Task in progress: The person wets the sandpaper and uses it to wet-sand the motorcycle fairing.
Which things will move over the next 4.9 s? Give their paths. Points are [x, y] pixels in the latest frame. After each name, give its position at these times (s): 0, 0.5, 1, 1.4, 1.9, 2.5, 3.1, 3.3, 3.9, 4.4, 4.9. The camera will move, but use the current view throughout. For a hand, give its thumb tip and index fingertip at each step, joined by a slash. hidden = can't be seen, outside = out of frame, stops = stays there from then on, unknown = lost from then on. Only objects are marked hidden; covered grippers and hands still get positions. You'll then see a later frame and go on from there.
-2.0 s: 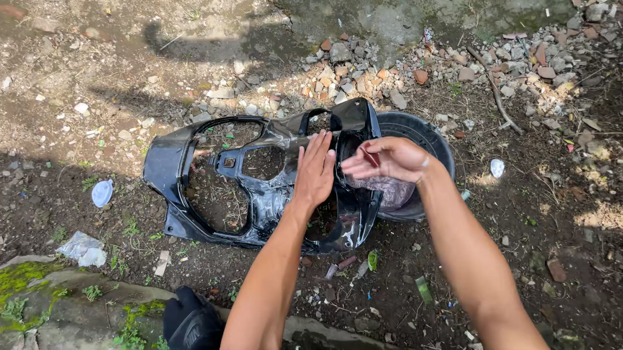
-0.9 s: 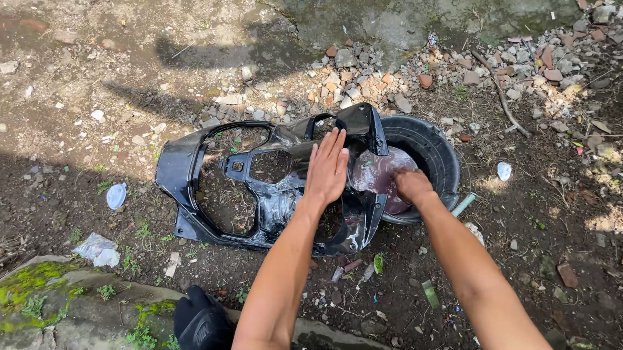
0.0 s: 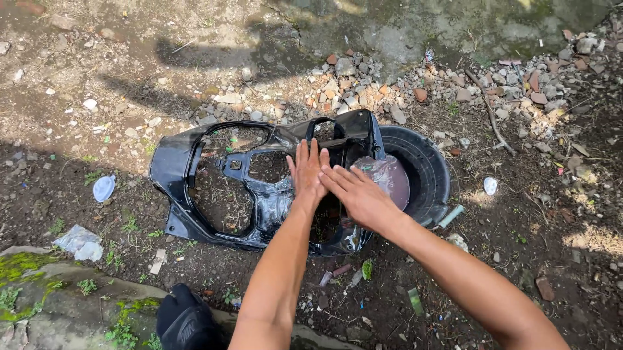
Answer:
black motorcycle fairing: [270, 187] [272, 184] [275, 184] [270, 184] [269, 187] [275, 184] [275, 183] [276, 181] [278, 183] stops
small piece of sandpaper: hidden hidden hidden [389, 177] hidden hidden hidden hidden hidden hidden [413, 197]
left hand: [324, 151]/[315, 140] [309, 168]/[298, 152] [331, 167]/[329, 145] [316, 169]/[307, 149] [303, 173]/[286, 164] [301, 186]/[291, 170] [305, 183]/[296, 165] [317, 177]/[302, 159] [321, 168]/[316, 149] [360, 170]/[347, 143] [347, 163]/[343, 140]
right hand: [347, 197]/[322, 177] [383, 187]/[372, 171] [403, 194]/[406, 192] [391, 173]/[389, 178] [331, 184]/[322, 173] [361, 193]/[345, 171] [394, 183]/[389, 166] [417, 188]/[413, 167] [415, 189]/[417, 189] [408, 192]/[408, 183] [405, 201]/[409, 186]

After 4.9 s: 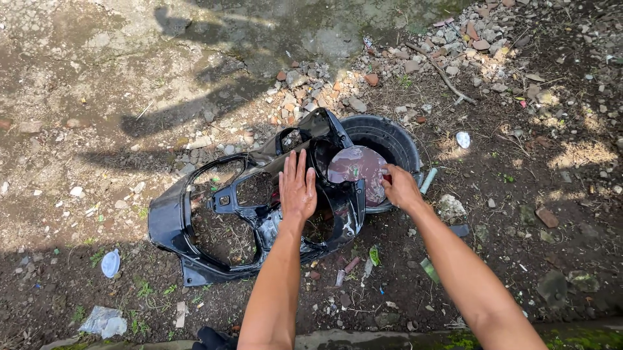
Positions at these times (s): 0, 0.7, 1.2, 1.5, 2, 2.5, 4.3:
black motorcycle fairing: [259, 206] [259, 206] [260, 201] [264, 197] [268, 210] [267, 211] [214, 200]
left hand: [311, 168]/[302, 149] [313, 191]/[272, 173] [304, 182]/[270, 164] [306, 168]/[266, 157] [301, 171]/[264, 164] [303, 185]/[266, 170] [300, 185]/[275, 152]

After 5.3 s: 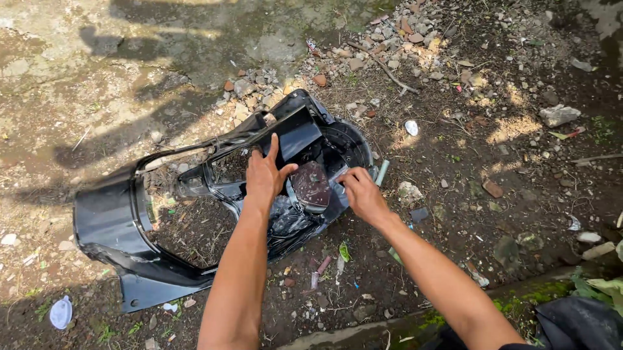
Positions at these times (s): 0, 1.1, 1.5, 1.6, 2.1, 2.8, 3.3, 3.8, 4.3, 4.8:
black motorcycle fairing: [224, 199] [237, 217] [243, 218] [239, 218] [221, 198] [301, 120] [318, 134] [313, 138] [314, 144] [323, 147]
small piece of sandpaper: [340, 176] [340, 184] [337, 188] [337, 190] [338, 192] [346, 226] [347, 236] [341, 251] [348, 253] [356, 247]
left hand: [298, 165]/[274, 137] [304, 192]/[274, 169] [286, 206]/[250, 216] [274, 209]/[243, 226] [256, 189]/[217, 205] [336, 145]/[297, 110] [356, 172]/[325, 127] [338, 177]/[307, 143] [340, 200]/[317, 156] [331, 215]/[329, 188]
right hand: [348, 186]/[339, 184] [351, 202]/[343, 196] [350, 205]/[339, 197] [351, 205]/[340, 199] [346, 208]/[337, 201] [350, 246]/[342, 234] [349, 254]/[345, 245] [340, 266]/[338, 258] [348, 269]/[346, 259] [341, 269]/[350, 252]

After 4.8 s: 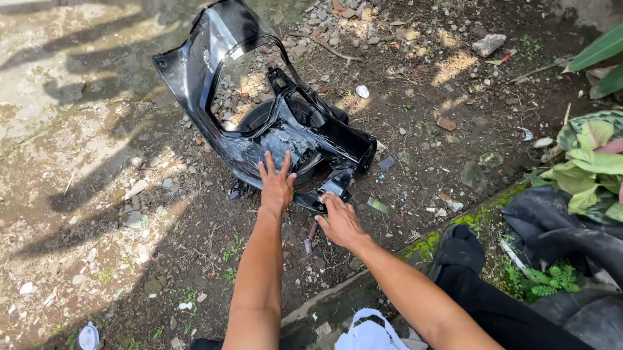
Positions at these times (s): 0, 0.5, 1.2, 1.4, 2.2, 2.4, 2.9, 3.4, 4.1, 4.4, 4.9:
small piece of sandpaper: [325, 196] [330, 193] [319, 195] [314, 195] [319, 193] [316, 194] [308, 196] [310, 197] [313, 198] [323, 194] [321, 195]
left hand: [295, 174]/[287, 152] [296, 171]/[290, 153] [295, 169]/[289, 150] [296, 169]/[288, 150] [296, 169]/[287, 151] [294, 169]/[286, 152] [289, 171]/[279, 150] [290, 178]/[283, 153] [289, 177]/[291, 154] [296, 179]/[296, 156] [308, 180]/[294, 155]
right hand: [317, 218]/[322, 202] [325, 220]/[328, 199] [306, 226]/[312, 197] [303, 221]/[309, 197] [299, 213]/[310, 196] [294, 214]/[299, 199] [297, 212]/[301, 199] [298, 213]/[304, 200] [306, 213]/[310, 199] stops

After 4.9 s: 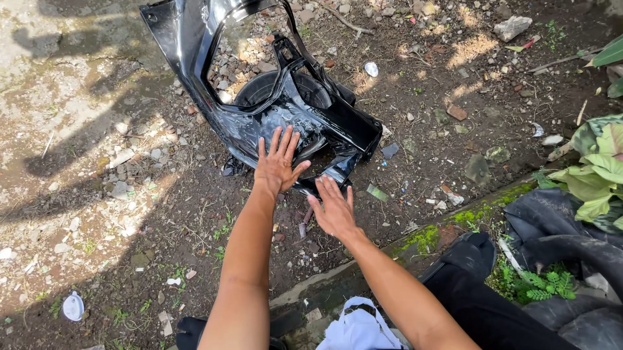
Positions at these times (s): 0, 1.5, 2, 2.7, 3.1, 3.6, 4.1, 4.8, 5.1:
small piece of sandpaper: [323, 180] [311, 178] [311, 175] [329, 172] [324, 176] [319, 178] [317, 179] [328, 172] [315, 174]
left hand: [310, 162]/[298, 133] [307, 139]/[307, 122] [309, 138]/[306, 121] [310, 137]/[307, 118] [311, 138]/[308, 117] [312, 139]/[308, 117] [310, 138]/[308, 117] stops

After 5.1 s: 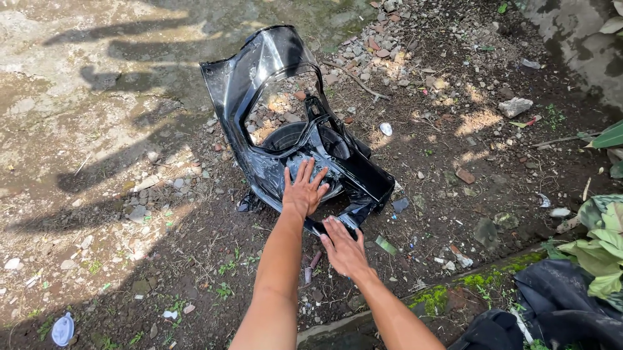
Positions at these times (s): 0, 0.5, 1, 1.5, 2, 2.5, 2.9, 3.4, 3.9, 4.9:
small piece of sandpaper: [331, 221] [332, 221] [321, 225] [326, 222] [331, 222] [330, 223] [337, 221] [339, 221] [350, 218] [347, 216]
right hand: [322, 233]/[324, 221] [322, 234]/[326, 221] [315, 238]/[317, 224] [317, 234]/[319, 223] [320, 236]/[324, 223] [318, 237]/[323, 223] [321, 232]/[329, 221] [321, 233]/[330, 222] [330, 236]/[340, 222] [330, 231]/[339, 218]

